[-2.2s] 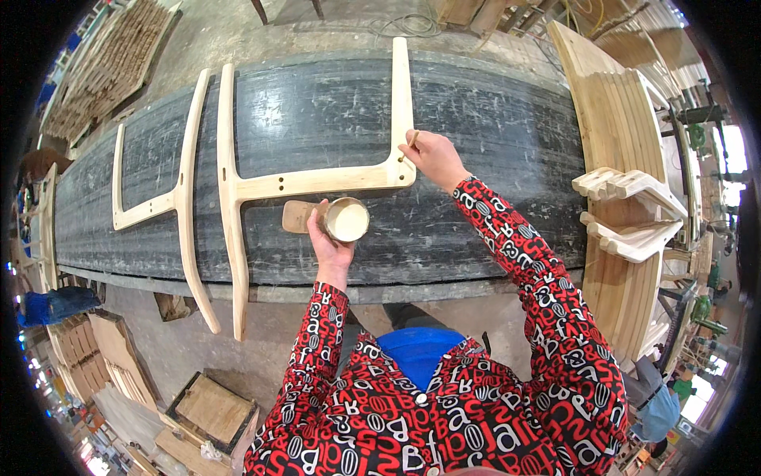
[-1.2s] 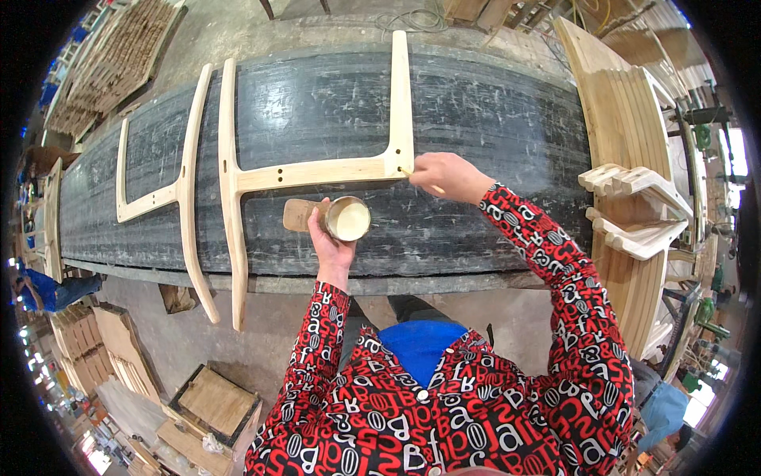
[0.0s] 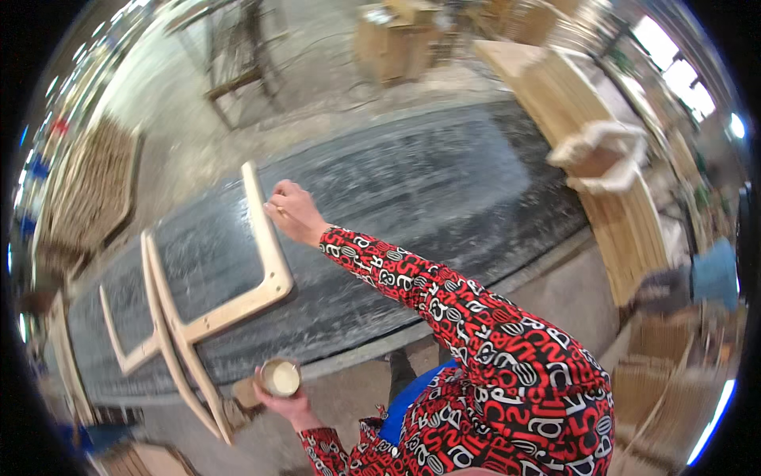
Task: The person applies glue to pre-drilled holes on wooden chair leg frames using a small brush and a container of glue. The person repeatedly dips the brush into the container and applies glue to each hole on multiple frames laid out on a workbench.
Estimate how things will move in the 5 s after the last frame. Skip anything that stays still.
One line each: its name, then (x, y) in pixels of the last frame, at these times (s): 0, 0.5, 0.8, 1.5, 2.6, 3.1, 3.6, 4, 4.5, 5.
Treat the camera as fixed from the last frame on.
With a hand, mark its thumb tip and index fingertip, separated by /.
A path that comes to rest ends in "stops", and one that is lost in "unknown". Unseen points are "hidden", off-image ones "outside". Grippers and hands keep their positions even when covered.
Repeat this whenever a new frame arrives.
round glue container with brown tab: (278, 377) (364, 290) (429, 287) (408, 334) (346, 402) (489, 237) (538, 201) (521, 204) (520, 205) (506, 234)
thin wooden glue brush: (278, 209) (397, 247) (469, 270) (581, 306) (516, 293) (556, 229) (563, 194) (556, 196) (549, 203) (535, 156)
h-shaped wooden chair leg frame: hidden (620, 89) (629, 94) (533, 193) (365, 263) stops
left hand: (255, 379)/(259, 362) (335, 290)/(345, 272) (397, 283)/(408, 265) (376, 331)/(389, 311) (321, 406)/(324, 384) (474, 229)/(480, 216) (533, 184)/(533, 181) (516, 186)/(513, 178) (515, 192)/(510, 184) (505, 220)/(492, 209)
right hand: (279, 203)/(282, 201) (589, 128)/(606, 136) (588, 131)/(594, 137) (562, 318)/(573, 281) (472, 312)/(472, 287) (588, 205)/(572, 202) (591, 179)/(584, 175) (588, 183)/(578, 174) (568, 177)/(564, 178) (561, 151)/(556, 145)

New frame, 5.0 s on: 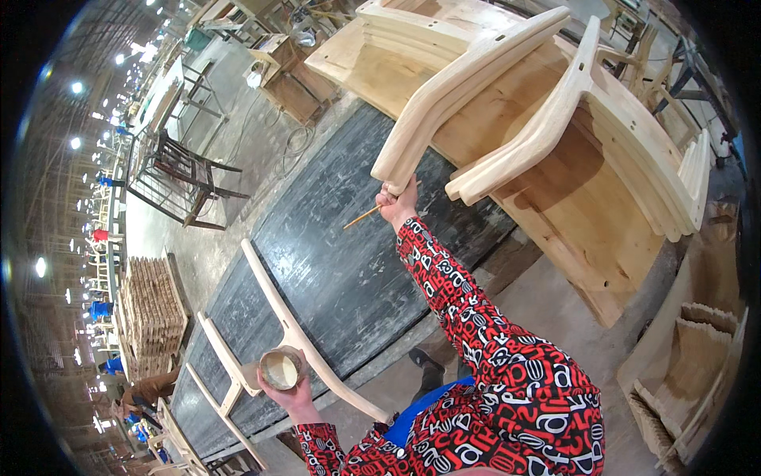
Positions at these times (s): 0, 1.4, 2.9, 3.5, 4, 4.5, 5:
round glue container with brown tab: (281, 369) (336, 364) (285, 425) (281, 401) (255, 397) (245, 403) (246, 401)
thin wooden glue brush: (363, 217) hidden hidden (302, 341) (226, 393) (231, 389) (230, 385)
h-shaped wooden chair leg frame: (642, 143) (651, 137) (340, 272) (341, 279) stops
left hand: (258, 371)/(265, 354) (311, 361)/(320, 348) (265, 427)/(269, 416) (262, 401)/(267, 390) (241, 401)/(244, 391) (235, 407)/(236, 399) (236, 406)/(238, 398)
right hand: (415, 168)/(393, 175) (545, 114)/(552, 122) (351, 363)/(355, 341) (285, 334)/(302, 331) (224, 396)/(229, 394) (225, 382)/(228, 384) (226, 381)/(228, 382)

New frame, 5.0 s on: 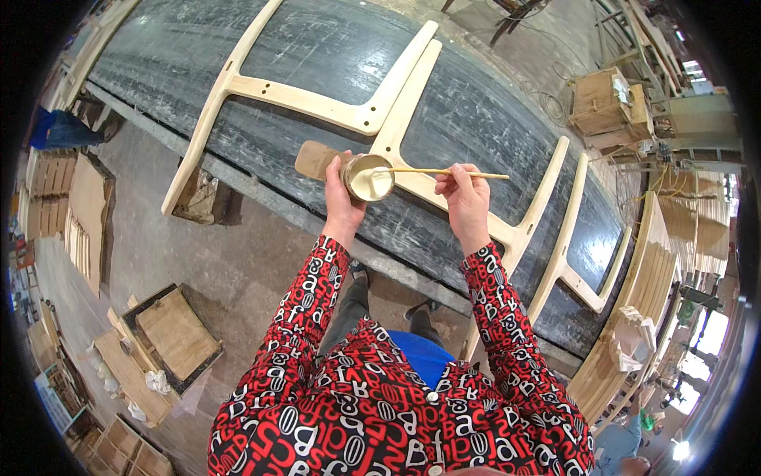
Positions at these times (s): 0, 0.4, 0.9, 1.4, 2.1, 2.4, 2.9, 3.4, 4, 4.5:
round glue container with brown tab: (369, 177) (375, 168) (325, 193) (315, 209) (316, 215) (318, 216) (334, 209) (412, 196) (458, 202) (410, 204)
thin wooden glue brush: (444, 171) (431, 173) (429, 149) (415, 142) (404, 135) (403, 142) (398, 169) (478, 204) (517, 228) (498, 217)
left hand: (336, 156)/(354, 151) (343, 148)/(359, 141) (298, 181)/(314, 171) (288, 198)/(302, 187) (288, 204)/(303, 191) (290, 206)/(304, 194) (307, 195)/(322, 184) (390, 170)/(405, 166) (443, 176)/(455, 176) (392, 183)/(407, 179)
right hand: (456, 165)/(450, 168) (444, 165)/(441, 176) (427, 142)/(430, 149) (405, 139)/(413, 144) (397, 132)/(406, 135) (396, 141)/(406, 145) (392, 164)/(399, 164) (483, 197)/(481, 201) (527, 225)/(522, 231) (493, 212)/(497, 218)

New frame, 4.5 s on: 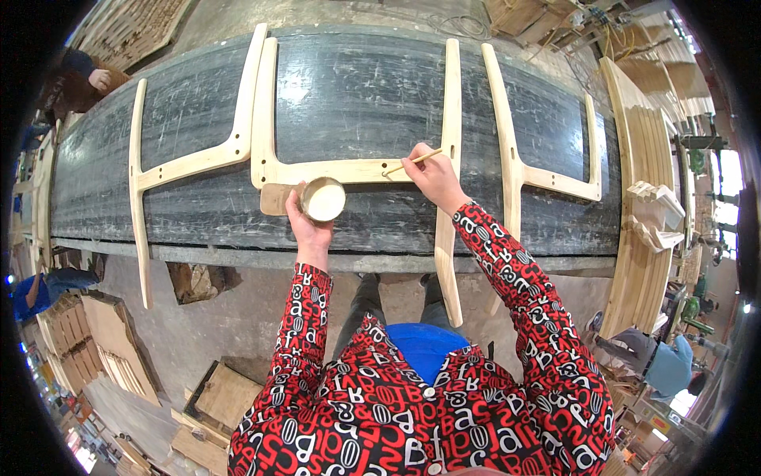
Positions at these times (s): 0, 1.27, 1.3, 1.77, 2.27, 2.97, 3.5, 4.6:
round glue container with brown tab: (322, 199) (322, 204) (323, 204) (366, 187) (410, 167) (377, 183) (377, 185) (475, 171)
thin wooden glue brush: (413, 162) (397, 158) (397, 157) (431, 164) (471, 166) (466, 139) (454, 140) (531, 171)
left hand: (292, 191)/(307, 177) (291, 195)/(305, 182) (293, 195)/(307, 182) (334, 174)/(346, 163) (381, 152)/(393, 144) (348, 172)/(361, 161) (347, 175)/(359, 164) (453, 158)/(459, 150)
right hand: (404, 160)/(414, 164) (389, 159)/(399, 162) (389, 160)/(399, 162) (420, 164)/(426, 168) (479, 159)/(479, 164) (458, 138)/(465, 141) (446, 141)/(454, 141) (537, 165)/(538, 167)

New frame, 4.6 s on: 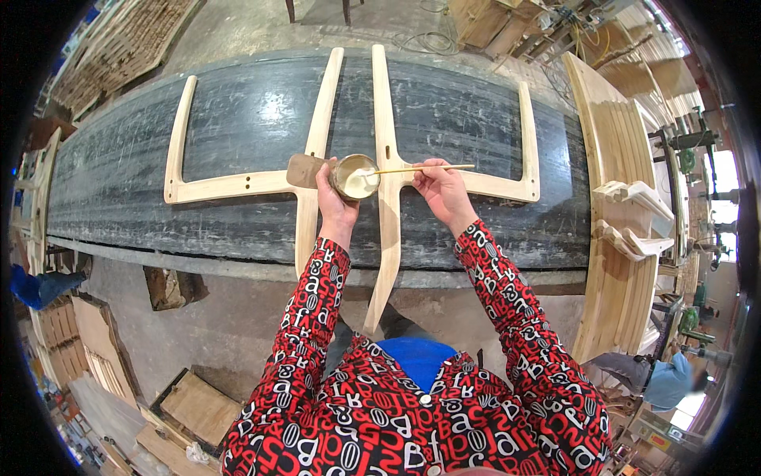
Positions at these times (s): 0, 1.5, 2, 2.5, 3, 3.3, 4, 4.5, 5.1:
round glue container with brown tab: (354, 176) (325, 216) (334, 208) (384, 192) (426, 194) (417, 195) (392, 220) (394, 221) (398, 222)
thin wooden glue brush: (419, 169) (392, 132) (400, 142) (447, 180) (476, 194) (492, 177) (473, 162) (459, 160) (463, 165)
left hand: (323, 164)/(336, 155) (296, 207)/(308, 196) (304, 196)/(317, 186) (358, 171)/(369, 165) (399, 176)/(409, 169) (391, 179)/(401, 172) (365, 206)/(377, 197) (367, 208)/(380, 200) (372, 207)/(384, 198)
right hand: (426, 160)/(428, 164) (381, 134)/(390, 134) (396, 145)/(396, 146) (442, 176)/(440, 180) (489, 187)/(485, 190) (500, 169)/(497, 175) (468, 161)/(474, 164) (453, 162)/(460, 163) (456, 167)/(461, 167)

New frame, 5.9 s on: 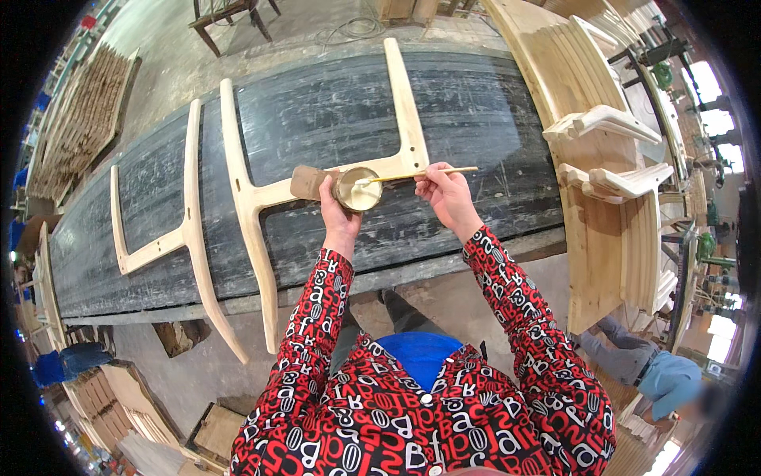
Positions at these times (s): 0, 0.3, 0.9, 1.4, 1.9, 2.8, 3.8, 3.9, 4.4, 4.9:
round glue container with brown tab: (357, 189) (387, 175) (370, 200) (358, 213) (358, 218) (355, 224) (287, 278) (270, 293) (198, 327) (282, 253)
thin wooden glue brush: (422, 175) (439, 171) (443, 150) (434, 132) (419, 135) (416, 147) (400, 178) (366, 194) (238, 200) hidden
h-shaped wooden chair leg frame: (323, 184) (323, 184) (323, 184) (323, 184) (323, 184) (323, 184) (254, 195) (230, 216) (134, 253) (134, 253)
left hand: (325, 176)/(339, 166) (356, 159)/(368, 151) (341, 188)/(353, 180) (329, 204)/(340, 194) (328, 209)/(340, 199) (327, 217)/(338, 206) (254, 276)/(264, 260) (239, 287)/(248, 271) (175, 330)/(179, 313) (251, 251)/(267, 231)
right hand: (431, 167)/(430, 169) (453, 163)/(452, 171) (436, 148)/(445, 150) (427, 133)/(436, 135) (412, 138)/(419, 137) (413, 155)/(417, 152) (353, 140)/(357, 147) (319, 149)/(327, 155) (211, 173)/(210, 180) (598, 102)/(603, 114)

